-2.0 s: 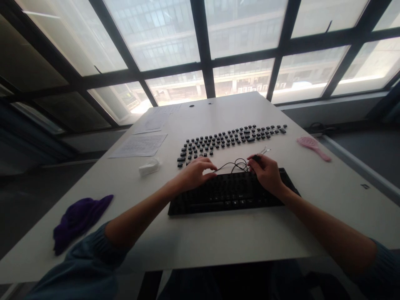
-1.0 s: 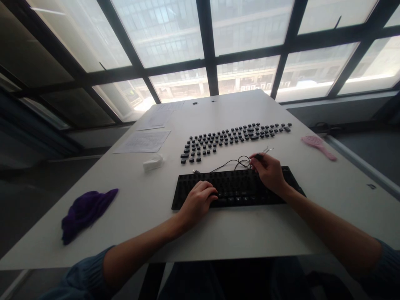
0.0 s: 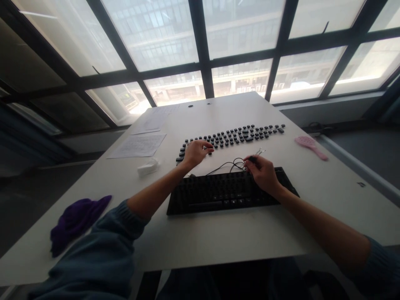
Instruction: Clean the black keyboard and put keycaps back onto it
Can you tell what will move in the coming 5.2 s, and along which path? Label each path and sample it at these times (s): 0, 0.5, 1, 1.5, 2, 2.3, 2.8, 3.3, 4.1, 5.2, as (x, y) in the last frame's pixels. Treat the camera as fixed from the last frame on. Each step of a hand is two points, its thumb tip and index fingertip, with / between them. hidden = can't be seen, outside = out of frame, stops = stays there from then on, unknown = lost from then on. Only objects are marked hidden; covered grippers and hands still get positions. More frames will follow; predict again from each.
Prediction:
small black keycap: (210, 153) (217, 151) (219, 152) (219, 196) (218, 197) (218, 198) (217, 199) (218, 199) (219, 199) hidden
small black keycap: hidden hidden hidden hidden hidden hidden hidden hidden (215, 153) (223, 147)
left hand: (213, 150)/(212, 148) (216, 152)/(217, 151) (219, 155)/(218, 152) (218, 202)/(219, 194) (217, 199)/(218, 197) (218, 199)/(218, 196) (218, 199)/(218, 196) (219, 202)/(220, 196) (218, 199)/(220, 198) (224, 148)/(224, 146)

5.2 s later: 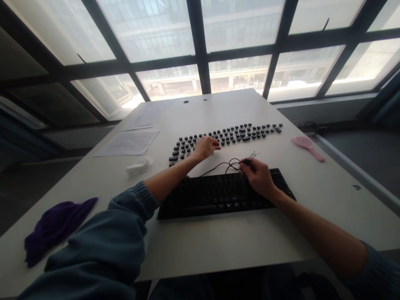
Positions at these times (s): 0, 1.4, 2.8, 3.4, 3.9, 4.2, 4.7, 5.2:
small black keycap: (219, 147) (219, 201) hidden hidden hidden hidden hidden hidden
small black keycap: hidden hidden hidden (222, 148) (219, 145) (223, 193) (224, 199) (224, 200)
left hand: (220, 148)/(220, 146) (218, 204)/(219, 199) (223, 146)/(223, 146) (223, 147)/(223, 147) (219, 145)/(220, 145) (222, 198)/(223, 193) (224, 203)/(224, 199) (224, 201)/(224, 199)

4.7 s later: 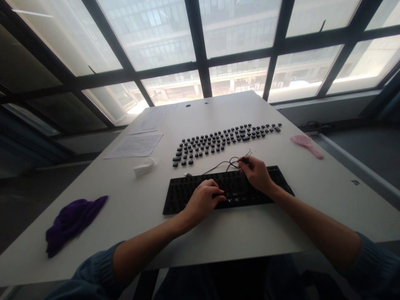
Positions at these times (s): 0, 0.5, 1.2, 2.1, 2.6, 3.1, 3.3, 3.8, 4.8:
black-handled wire keycap puller: (245, 159) (245, 159) (245, 160) (225, 176) (226, 187) (232, 184) (234, 180) (235, 180) (237, 181)
left hand: (225, 199)/(224, 195) (224, 197)/(225, 196) (225, 197)/(225, 195) (216, 207)/(218, 206) (217, 207)/(218, 206) (217, 207)/(219, 206) (216, 206)/(218, 206) (222, 196)/(227, 188) (226, 192)/(228, 185)
right hand: (239, 163)/(237, 164) (239, 163)/(237, 164) (239, 163)/(238, 164) (217, 178)/(222, 184) (220, 193)/(219, 196) (225, 189)/(225, 193) (226, 185)/(226, 189) stops

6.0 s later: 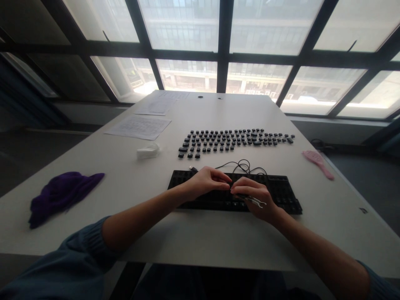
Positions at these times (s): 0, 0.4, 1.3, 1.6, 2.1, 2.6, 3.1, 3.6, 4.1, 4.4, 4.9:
black-handled wire keycap puller: (245, 197) (245, 197) (245, 194) (242, 192) (247, 189) (280, 158) (280, 160) (273, 162) (276, 160) (284, 156) (285, 155)
small black keycap: (231, 183) (228, 181) (232, 145) (238, 142) hidden hidden hidden hidden hidden hidden hidden
small black keycap: hidden hidden hidden hidden (237, 143) (238, 192) (234, 197) (234, 198) hidden hidden hidden
left hand: (231, 189)/(232, 183) (230, 183)/(229, 182) (230, 148)/(235, 145) (236, 147)/(242, 141) (236, 147)/(240, 141) (238, 196)/(237, 192) (233, 202)/(235, 196) (234, 198)/(236, 198) (238, 149)/(237, 146) (243, 146)/(242, 145) (242, 148)/(241, 146)
right hand: (237, 196)/(231, 195) (238, 196)/(231, 194) (238, 194)/(232, 193) (238, 193)/(233, 192) (240, 190)/(236, 188) (271, 157)/(267, 157) (269, 160)/(265, 159) (262, 163)/(259, 163) (267, 159)/(262, 158) (275, 154)/(270, 154) (278, 153)/(273, 154)

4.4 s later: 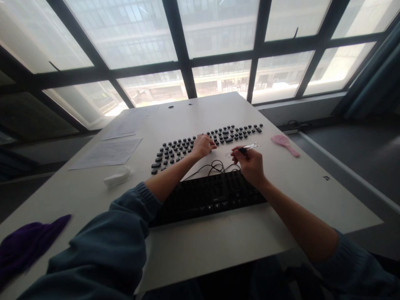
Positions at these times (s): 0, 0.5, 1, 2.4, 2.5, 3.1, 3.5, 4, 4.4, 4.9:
black-handled wire keycap puller: (244, 150) (244, 149) (242, 150) (239, 155) (238, 154) (235, 158) (239, 153) (262, 138) stops
long black keycap: hidden hidden hidden hidden hidden hidden (216, 173) (227, 140) (224, 146) (223, 147)
left hand: (216, 147)/(215, 146) (216, 149)/(215, 147) (216, 157)/(215, 152) (224, 201)/(224, 200) (224, 201)/(225, 201) (222, 197)/(224, 195) (219, 176)/(219, 172) (225, 143)/(225, 143) (226, 146)/(225, 145) (217, 151)/(215, 148)
right hand: (235, 151)/(233, 151) (236, 149)/(235, 150) (234, 150)/(233, 151) (230, 156)/(230, 157) (231, 155)/(230, 156) (228, 157)/(228, 160) (231, 153)/(231, 156) (256, 135)/(252, 139) stops

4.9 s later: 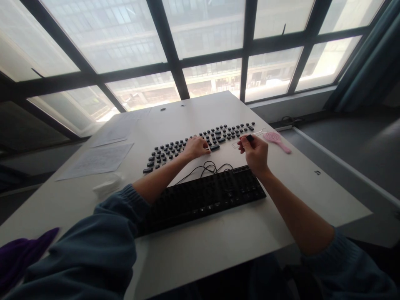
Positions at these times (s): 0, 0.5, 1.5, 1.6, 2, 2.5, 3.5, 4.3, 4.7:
black-handled wire keycap puller: (249, 137) (249, 138) (251, 137) (251, 137) (251, 137) (250, 138) (236, 140) (227, 141) (227, 141)
long black keycap: (215, 148) (215, 148) (215, 148) (215, 148) (214, 143) (212, 138) (187, 149) (169, 158) (170, 161)
left hand: (210, 152)/(208, 149) (208, 151)/(208, 149) (214, 142)/(215, 142) (215, 145)/(215, 145) (215, 146)/(216, 145) (212, 143)/(212, 141) (185, 156)/(188, 151) (168, 165)/(172, 159) (168, 168)/(173, 161)
right hand: (242, 136)/(240, 140) (241, 137)/(240, 141) (244, 136)/(242, 140) (243, 136)/(242, 140) (244, 135)/(241, 139) (242, 137)/(241, 141) (232, 144)/(230, 145) (221, 149)/(225, 148) (224, 151)/(225, 150)

